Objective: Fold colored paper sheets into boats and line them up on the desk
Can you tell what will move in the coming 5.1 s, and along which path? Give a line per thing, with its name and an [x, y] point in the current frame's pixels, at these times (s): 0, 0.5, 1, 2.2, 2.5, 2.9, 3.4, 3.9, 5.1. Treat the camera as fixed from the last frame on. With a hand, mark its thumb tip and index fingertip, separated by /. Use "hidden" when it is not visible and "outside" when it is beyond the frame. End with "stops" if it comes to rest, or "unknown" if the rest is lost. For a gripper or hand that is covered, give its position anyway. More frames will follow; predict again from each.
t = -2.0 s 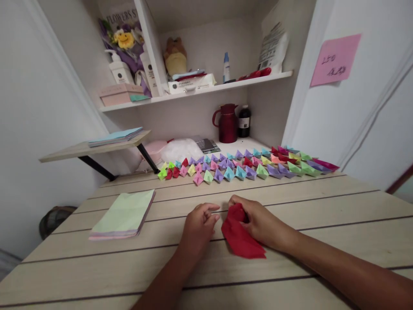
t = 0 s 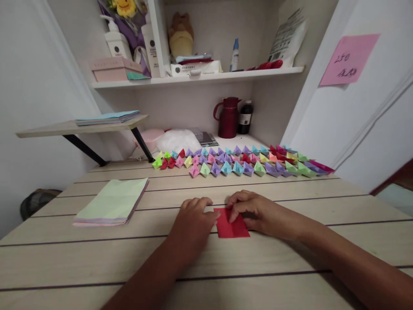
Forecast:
red folded paper: [230, 225] [228, 226] [226, 228] [231, 225] [229, 225] [229, 227] [224, 224] [225, 226] [222, 208]
left hand: [212, 220]/[220, 221] [215, 226]/[222, 228] [203, 230]/[210, 238] [222, 229]/[225, 235] [220, 219]/[216, 197] [220, 228]/[217, 210] [218, 226]/[216, 217] [224, 210]/[223, 207] [220, 206]/[217, 208]
right hand: [245, 221]/[233, 226] [242, 223]/[228, 220] [229, 215]/[233, 218] [231, 210]/[227, 205] [230, 209]/[226, 207] [232, 221]/[230, 212] [223, 220]/[222, 209] [226, 216]/[226, 216] [225, 214]/[223, 204]

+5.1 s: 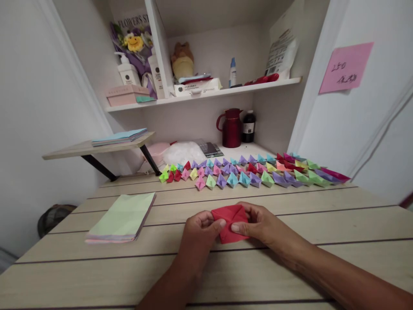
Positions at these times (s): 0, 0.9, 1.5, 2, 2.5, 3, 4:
left hand: [227, 221]/[225, 223] [204, 224]/[210, 202] [219, 234]/[227, 231] [217, 222]/[219, 226] [217, 222]/[213, 225] [224, 227]/[227, 225] [222, 222]/[223, 226]
right hand: [232, 231]/[230, 219] [238, 216]/[235, 219] [241, 228]/[235, 228] [234, 217]/[240, 224] [236, 219]/[231, 214] [236, 237]/[226, 220] [226, 217]/[227, 222]

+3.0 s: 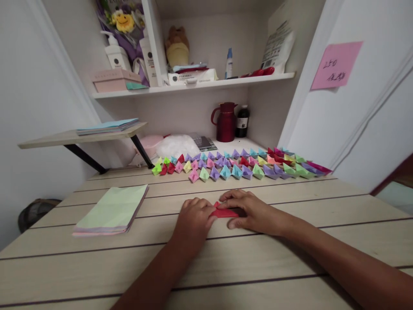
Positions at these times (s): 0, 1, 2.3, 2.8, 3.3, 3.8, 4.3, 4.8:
red folded paper: [223, 211] [216, 211] [218, 200] [213, 207] [214, 212] [219, 215] [220, 215] [226, 217]
left hand: [216, 217]/[219, 214] [214, 212]/[215, 216] [221, 208]/[222, 213] [210, 213]/[215, 219] [204, 220]/[208, 220] [208, 227]/[215, 207] [206, 220]/[211, 210] [211, 222]/[217, 224]
right hand: [227, 226]/[218, 210] [218, 207]/[219, 212] [225, 203]/[225, 208] [224, 208]/[218, 209] [226, 213]/[221, 213] [227, 215]/[214, 207] [230, 214]/[216, 211] [237, 217]/[215, 204]

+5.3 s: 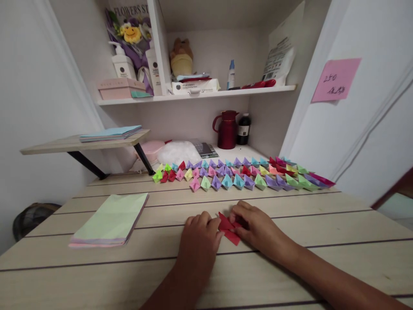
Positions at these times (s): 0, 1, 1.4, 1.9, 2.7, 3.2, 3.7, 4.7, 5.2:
red folded paper: [228, 228] [227, 244] [224, 246] [224, 248] [227, 250] [226, 251] [222, 244] [220, 242] [226, 243]
left hand: [219, 233]/[221, 224] [222, 246]/[229, 238] [219, 252]/[221, 242] [218, 251]/[218, 230] [219, 245]/[220, 242] [215, 242]/[220, 243] [212, 231]/[213, 243] [197, 226]/[197, 230] [217, 245]/[223, 244]
right hand: [240, 227]/[235, 226] [231, 231]/[233, 248] [230, 243]/[226, 240] [227, 250]/[221, 237] [235, 263]/[225, 244] [228, 237]/[229, 242] [228, 232]/[227, 236] [228, 231]/[221, 236] [235, 232]/[221, 235]

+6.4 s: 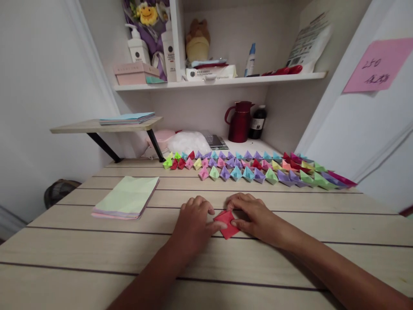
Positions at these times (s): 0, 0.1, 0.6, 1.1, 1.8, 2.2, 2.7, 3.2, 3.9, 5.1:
red folded paper: [227, 224] [228, 224] [231, 216] [231, 201] [234, 211] [227, 217] [229, 218] [230, 217] [237, 221] [236, 214]
left hand: [224, 222]/[214, 217] [226, 226]/[219, 218] [225, 218]/[225, 214] [233, 213]/[232, 208] [224, 209]/[227, 216] [224, 230]/[224, 226] [224, 227]/[228, 223] [220, 223]/[227, 217] [222, 222]/[236, 226] [229, 220]/[235, 225]
right hand: [235, 220]/[229, 214] [237, 220]/[230, 215] [232, 218]/[232, 220] [236, 205]/[236, 207] [236, 210]/[235, 214] [235, 222]/[236, 226] [237, 224]/[239, 226] [239, 226]/[241, 224] [241, 228]/[240, 225] [242, 210]/[246, 214]

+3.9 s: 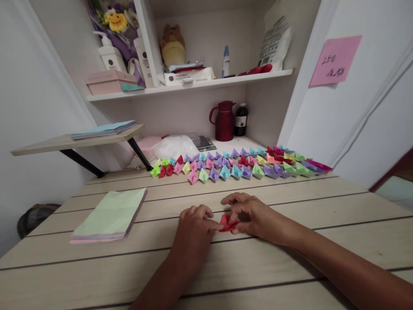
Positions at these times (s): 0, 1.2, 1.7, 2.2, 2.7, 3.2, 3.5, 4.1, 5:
red folded paper: [228, 224] [227, 216] [227, 217] [227, 215] [229, 214] [227, 214] [228, 214] [223, 218] [223, 212]
left hand: [213, 228]/[228, 229] [220, 224]/[227, 229] [220, 223]/[226, 227] [212, 233]/[229, 215] [213, 233]/[227, 220] [212, 231]/[228, 221] [214, 234]/[226, 219] [210, 239]/[220, 228] [217, 216]/[220, 209]
right hand: [232, 230]/[231, 227] [232, 211]/[236, 215] [229, 210]/[235, 212] [228, 209]/[235, 211] [235, 205]/[235, 201] [237, 211]/[237, 210] [237, 208]/[231, 202] [228, 218]/[225, 222] [230, 222]/[220, 210]

